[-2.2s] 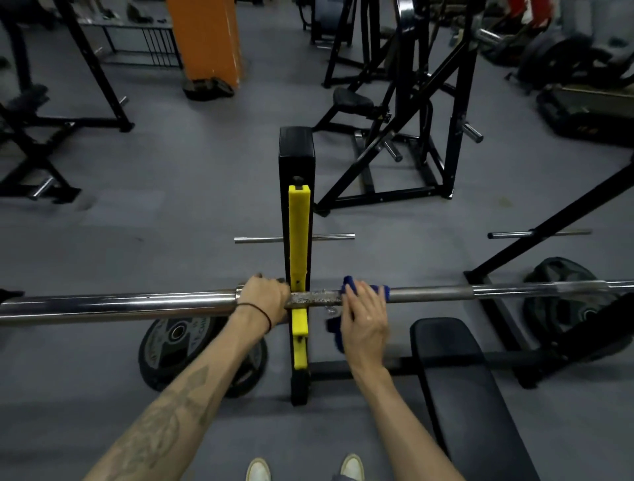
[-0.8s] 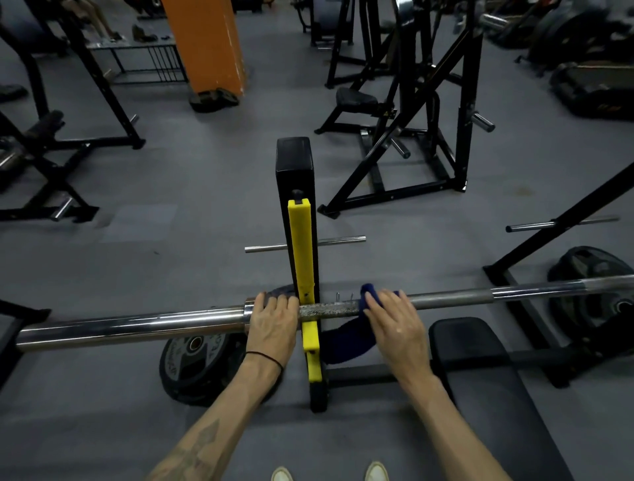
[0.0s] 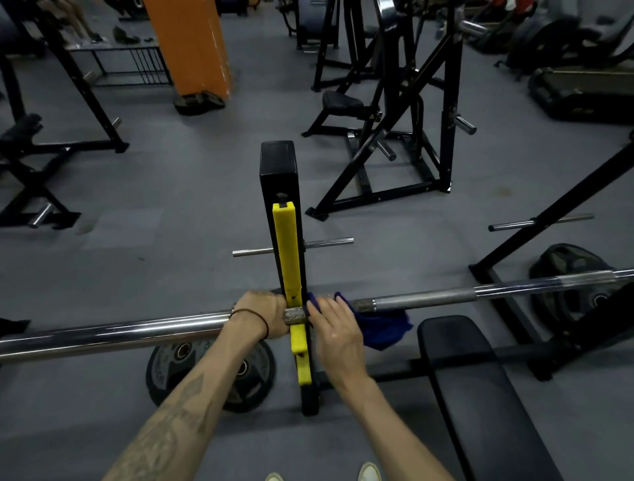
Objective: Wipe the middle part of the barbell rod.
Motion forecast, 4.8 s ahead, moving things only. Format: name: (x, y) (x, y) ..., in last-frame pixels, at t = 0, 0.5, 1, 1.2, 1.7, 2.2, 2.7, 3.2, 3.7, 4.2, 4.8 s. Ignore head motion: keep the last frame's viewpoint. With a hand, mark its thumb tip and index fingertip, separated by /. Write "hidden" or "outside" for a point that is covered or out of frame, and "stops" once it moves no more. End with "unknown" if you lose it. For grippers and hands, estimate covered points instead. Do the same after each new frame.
blue cloth: (376, 323) (372, 324) (379, 324) (365, 325) (375, 329) (384, 320) (385, 309) (369, 327) (364, 320) (373, 321) (382, 324)
steel barbell: (365, 305) (376, 304) (318, 312) (364, 306) (370, 305) (386, 302) (403, 302) (351, 309) (350, 309) (354, 308) (360, 307)
left hand: (286, 318)/(276, 310) (267, 327)/(272, 324) (266, 332)/(273, 324) (268, 322)/(276, 321) (282, 315)/(277, 307) (323, 329)/(329, 302) (327, 327)/(332, 316) (332, 312)/(332, 299) (325, 338)/(331, 317) (330, 308)/(330, 304) (340, 317)/(339, 300)
right hand: (325, 318)/(312, 304) (328, 323)/(319, 302) (345, 325)/(337, 300) (326, 327)/(315, 305) (332, 323)/(317, 303) (324, 329)/(319, 305) (349, 322)/(344, 298) (392, 316)/(384, 293) (377, 303)/(375, 293) (387, 307)/(383, 292) (401, 312)/(398, 291)

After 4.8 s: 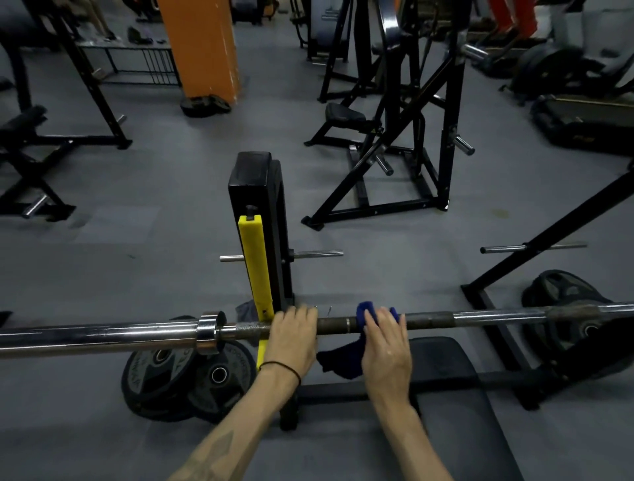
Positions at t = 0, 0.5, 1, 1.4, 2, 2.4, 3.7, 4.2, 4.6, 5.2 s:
blue cloth: (355, 345) (346, 339) (369, 314) (356, 319) (374, 338) (374, 334) (366, 328) (346, 337) (348, 338) (371, 332)
steel barbell: (333, 325) (331, 325) (326, 325) (333, 325) (375, 321) (389, 321) (389, 321) (334, 325) (335, 324) (390, 321)
left hand: (312, 334)/(312, 317) (312, 345)/(313, 328) (315, 324)/(308, 320) (311, 346)/(314, 329) (314, 323)/(311, 315) (319, 322)/(312, 320) (313, 331)/(315, 323) (318, 334)/(316, 321) (319, 324)/(316, 316) (319, 325)/(315, 319)
right hand: (375, 333)/(373, 312) (358, 337)/(357, 312) (338, 329)/(342, 309) (360, 327)/(363, 307) (316, 342)/(326, 311) (319, 338)/(334, 310) (325, 351)/(333, 319) (358, 341)/(368, 313) (357, 343)/(371, 313) (319, 346)/(337, 314)

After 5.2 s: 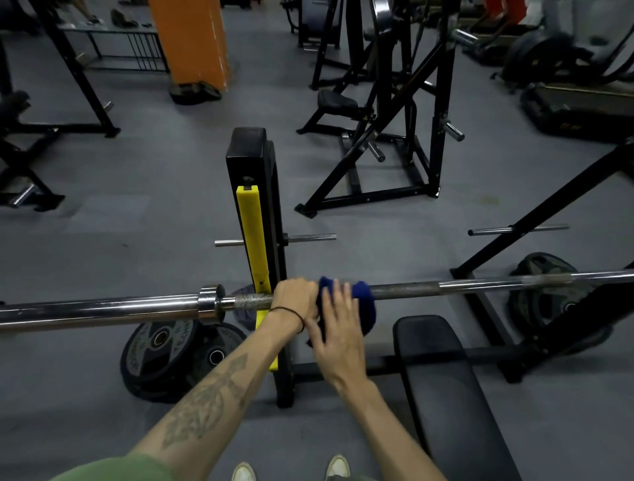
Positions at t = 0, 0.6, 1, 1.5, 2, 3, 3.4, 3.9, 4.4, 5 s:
blue cloth: (363, 300) (346, 305) (349, 305) (376, 296) (345, 297) (383, 295) (372, 296) (354, 300) (367, 306) (391, 303)
steel barbell: (380, 292) (331, 296) (332, 295) (326, 295) (391, 292) (335, 294) (392, 292) (334, 295) (350, 295) (343, 294)
left hand: (313, 297)/(310, 291) (315, 304)/(316, 293) (317, 305)/(313, 294) (323, 305)/(311, 299) (319, 297)/(321, 287) (324, 292)/(320, 289) (323, 290)/(320, 287) (330, 299)/(318, 294) (336, 306)/(332, 277) (345, 297)/(324, 294)
right hand: (313, 312)/(331, 285) (355, 307)/(366, 281) (357, 306)/(372, 282) (327, 304)/(342, 282) (337, 321)/(343, 291) (338, 305)/(354, 281) (326, 315)/(340, 285) (359, 312)/(363, 283) (377, 302)/(388, 278) (341, 309)/(362, 281)

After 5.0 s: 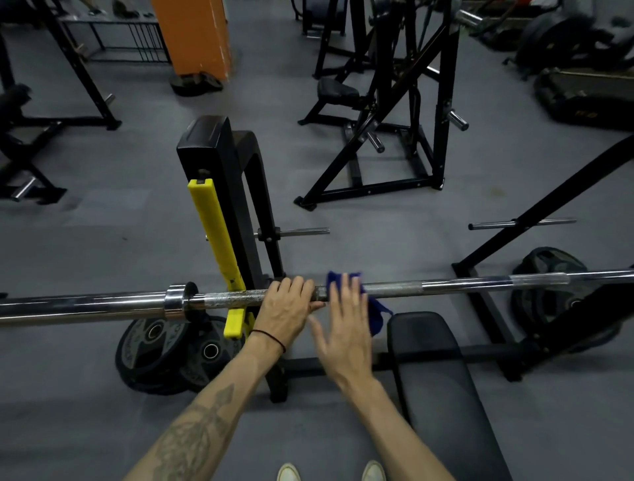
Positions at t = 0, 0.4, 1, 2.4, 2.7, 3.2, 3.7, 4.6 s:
blue cloth: (369, 303) (352, 299) (343, 303) (393, 293) (375, 300) (367, 301) (367, 301) (361, 304)
steel barbell: (321, 293) (338, 292) (330, 293) (346, 292) (351, 292) (348, 292) stops
left hand: (321, 296)/(301, 292) (325, 291)/(310, 288) (318, 309)/(319, 276) (331, 282)/(322, 291) (331, 282)/(322, 291) (331, 281)/(322, 289) (330, 280)/(322, 289) (329, 286)/(322, 289)
right hand: (314, 309)/(339, 279) (341, 296)/(368, 275) (349, 311)/(361, 282) (339, 304)/(367, 276) (375, 306)/(393, 278) (370, 299)/(388, 276) (372, 302)/(391, 279) (369, 309)/(380, 282)

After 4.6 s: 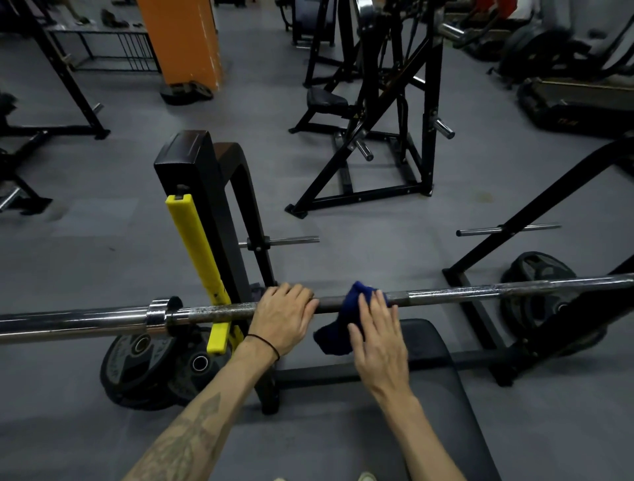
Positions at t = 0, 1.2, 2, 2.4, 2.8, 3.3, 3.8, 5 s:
blue cloth: (347, 315) (339, 308) (343, 316) (352, 316) (364, 320) (385, 302) (363, 310) (374, 311)
steel barbell: (330, 304) (327, 303) (329, 305) (334, 304) (339, 303) (337, 302) (347, 302) (356, 302)
left hand: (314, 298)/(307, 301) (314, 296)/(305, 307) (314, 288)/(297, 311) (313, 286)/(298, 313) (313, 287)/(299, 305) (329, 308)/(323, 288) (327, 317)/(331, 283) (347, 314)/(344, 293)
right hand: (354, 320)/(365, 293) (342, 322)/(352, 294) (348, 324)/(359, 294) (361, 318)/(373, 289) (372, 313)/(389, 287) (335, 327)/(353, 294) (370, 318)/(380, 288) (378, 315)/(391, 287)

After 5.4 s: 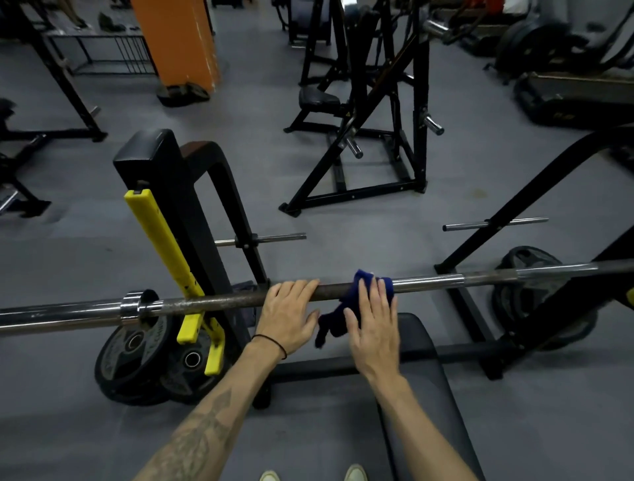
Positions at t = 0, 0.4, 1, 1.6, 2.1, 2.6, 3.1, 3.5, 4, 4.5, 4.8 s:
blue cloth: (350, 300) (355, 296) (340, 303) (366, 293) (344, 299) (389, 294) (370, 293) (345, 285) (357, 289) (367, 305) (356, 306)
steel barbell: (332, 291) (333, 290) (326, 292) (320, 291) (331, 290) (332, 290) (323, 292) (325, 290) (336, 291) (346, 290) (343, 289)
left hand: (318, 311)/(315, 282) (317, 303)/(315, 280) (321, 300)/(311, 286) (322, 296)/(310, 290) (325, 292)/(315, 287) (325, 296)/(315, 280) (326, 300)/(316, 287) (327, 298)/(314, 287) (331, 290)/(317, 288) stops
right hand: (347, 307)/(365, 279) (343, 305)/(363, 280) (346, 310)/(359, 280) (315, 317)/(336, 284) (346, 312)/(359, 282) (333, 302)/(354, 277) (330, 320)/(340, 287) (326, 318)/(342, 285) (350, 311)/(364, 279) (365, 301)/(388, 278) (363, 306)/(381, 278)

